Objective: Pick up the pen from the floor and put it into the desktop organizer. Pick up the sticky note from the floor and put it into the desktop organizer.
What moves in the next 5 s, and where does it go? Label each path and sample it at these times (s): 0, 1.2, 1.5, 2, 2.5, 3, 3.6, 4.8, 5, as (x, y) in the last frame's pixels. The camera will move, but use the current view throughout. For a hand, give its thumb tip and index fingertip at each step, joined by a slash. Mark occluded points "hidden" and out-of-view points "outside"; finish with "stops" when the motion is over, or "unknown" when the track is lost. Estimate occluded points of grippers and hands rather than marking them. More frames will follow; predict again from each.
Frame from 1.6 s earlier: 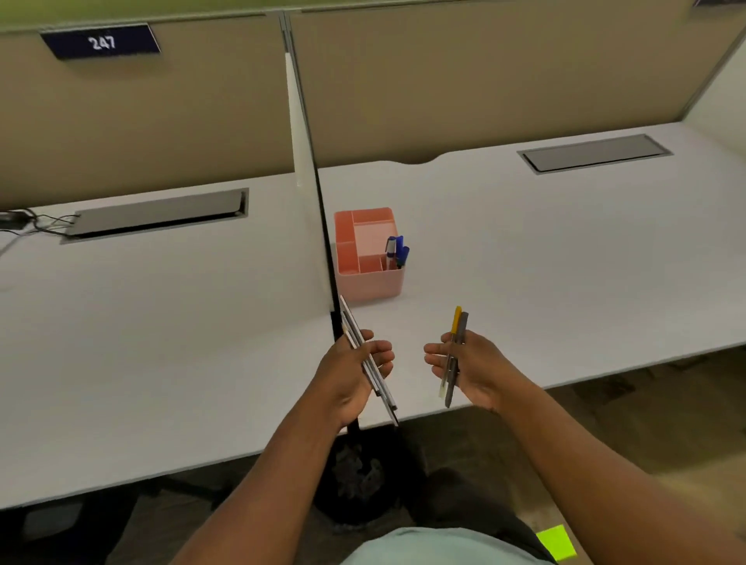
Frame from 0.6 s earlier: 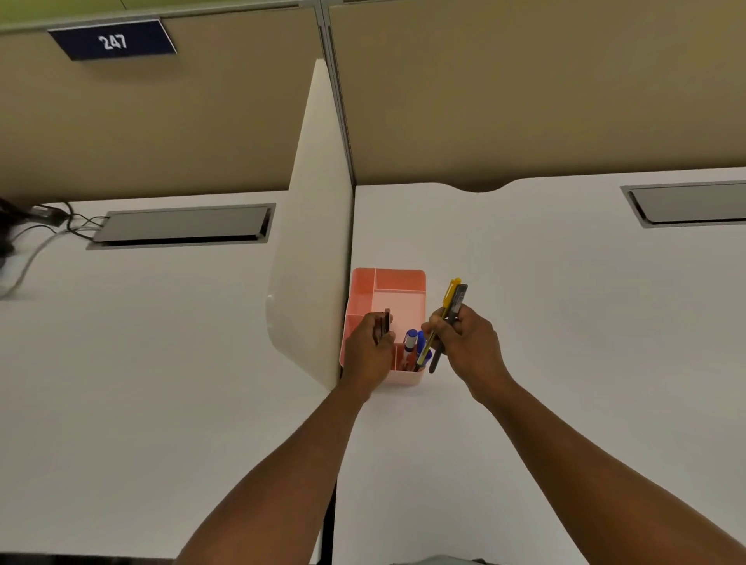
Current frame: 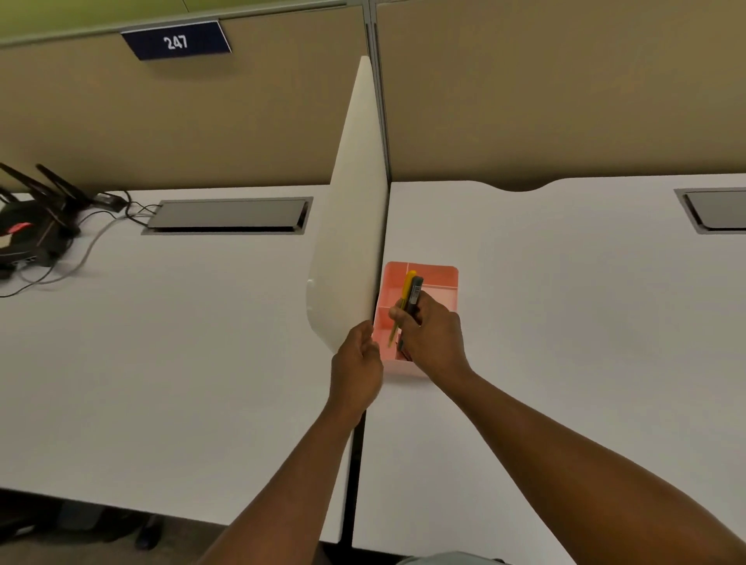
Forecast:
yellow and black pens: (407, 308) (381, 325) stops
left hand: (369, 340)/(370, 319) (381, 364)/(376, 337) (387, 434)/(377, 390) outside/(459, 551) outside outside outside outside outside
right hand: (393, 304)/(400, 308) (394, 339)/(398, 320) (419, 433)/(444, 392) outside outside outside outside outside outside

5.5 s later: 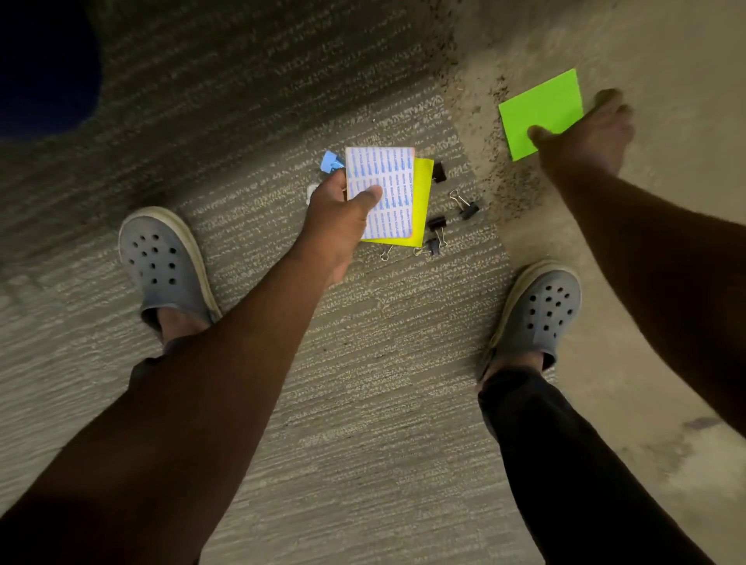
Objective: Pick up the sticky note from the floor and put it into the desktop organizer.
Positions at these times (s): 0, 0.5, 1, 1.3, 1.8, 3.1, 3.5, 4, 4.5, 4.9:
white printed sticky note pad: (380, 192) (343, 193) hidden hidden hidden hidden hidden hidden hidden hidden
yellow sticky note pad: (413, 206) (384, 205) hidden hidden hidden hidden hidden hidden hidden hidden
green sticky note pad: (541, 113) (534, 134) hidden hidden hidden hidden hidden hidden hidden hidden
left hand: (376, 189)/(377, 176) (343, 192)/(345, 176) unknown
right hand: (533, 129)/(595, 105) (548, 141)/(558, 151) unknown

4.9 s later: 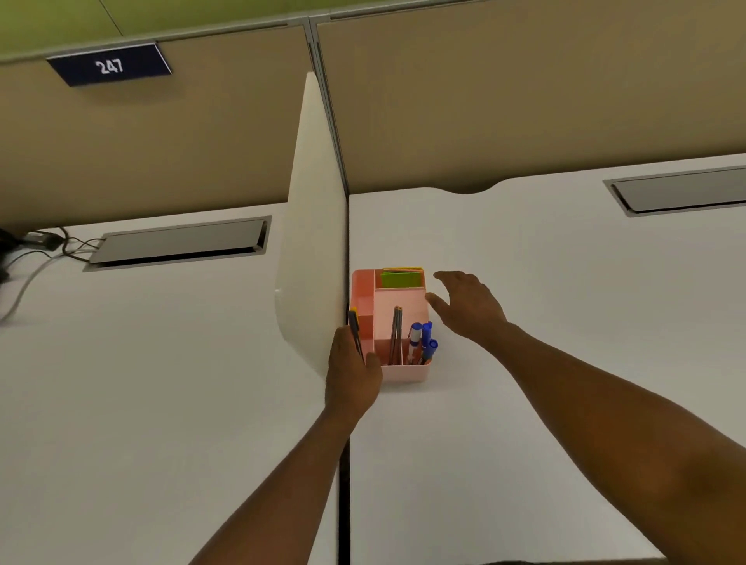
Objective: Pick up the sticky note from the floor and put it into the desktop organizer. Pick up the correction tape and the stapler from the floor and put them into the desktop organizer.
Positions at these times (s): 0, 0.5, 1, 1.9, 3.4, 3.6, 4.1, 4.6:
left hand: (370, 349)/(360, 325) (379, 464)/(359, 412) outside outside outside outside outside outside
right hand: (428, 295)/(438, 274) (477, 454)/(494, 417) outside outside outside outside outside outside

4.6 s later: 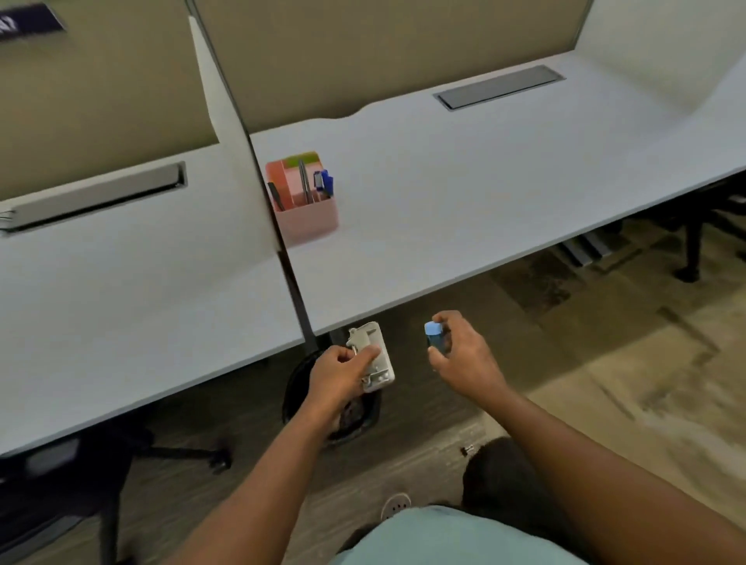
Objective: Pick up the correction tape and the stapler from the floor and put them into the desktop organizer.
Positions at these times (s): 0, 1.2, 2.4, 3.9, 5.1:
light grey stapler: (372, 356) (297, 173) (281, 105) (311, 170) (313, 171)
blue correction tape: (435, 337) (274, 143) hidden (282, 186) (282, 186)
left hand: (375, 346)/(363, 359) (301, 177)/(290, 195) (292, 110)/(275, 124) (275, 177)/(278, 182) (302, 173)/(276, 167)
right hand: (427, 351)/(433, 319) (270, 142)/(277, 129) (277, 103)/(282, 114) (309, 167)/(315, 173) (328, 173)/(335, 142)

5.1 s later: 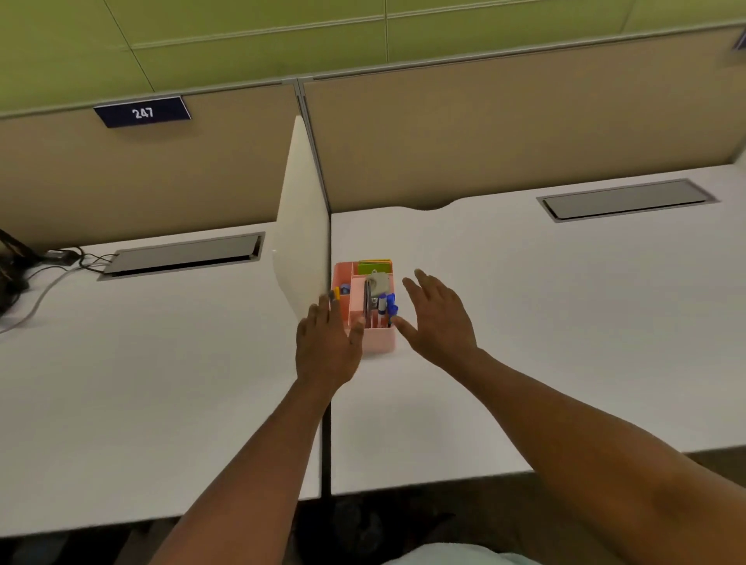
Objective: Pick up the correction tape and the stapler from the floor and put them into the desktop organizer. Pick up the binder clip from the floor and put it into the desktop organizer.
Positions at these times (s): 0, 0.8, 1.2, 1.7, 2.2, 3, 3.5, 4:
left hand: (359, 317)/(334, 298) outside/(393, 495) outside outside outside outside outside outside
right hand: (390, 317)/(407, 278) outside/(551, 548) outside outside outside outside outside outside

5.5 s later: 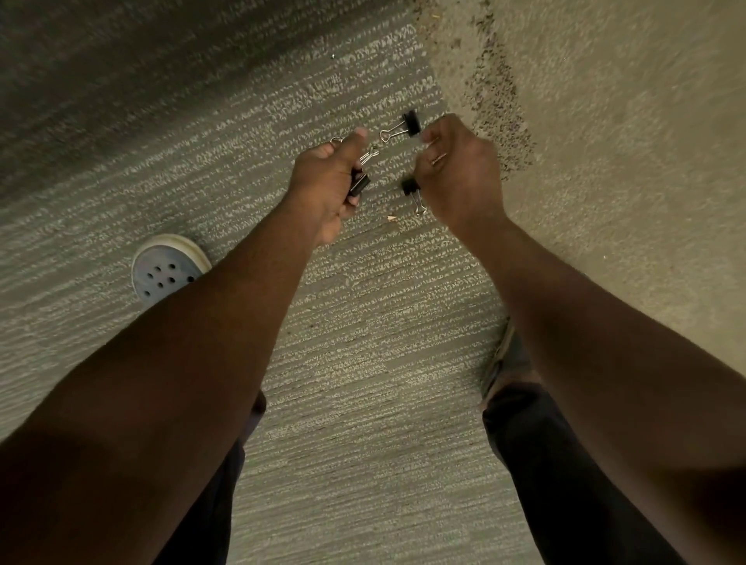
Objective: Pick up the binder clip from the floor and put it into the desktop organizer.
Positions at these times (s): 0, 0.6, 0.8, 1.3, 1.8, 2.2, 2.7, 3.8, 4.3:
black binder clip: (358, 182) (337, 198) (328, 198) (280, 238) hidden hidden hidden hidden hidden
black binder clip: (409, 124) (432, 158) hidden hidden hidden hidden hidden hidden hidden
left hand: (365, 131)/(354, 161) (348, 143)/(334, 178) (338, 140)/(326, 177) (283, 159)/(280, 211) unknown
right hand: (429, 151)/(426, 132) (420, 165)/(437, 144) (403, 194)/(422, 171) (404, 193)/(421, 180) unknown

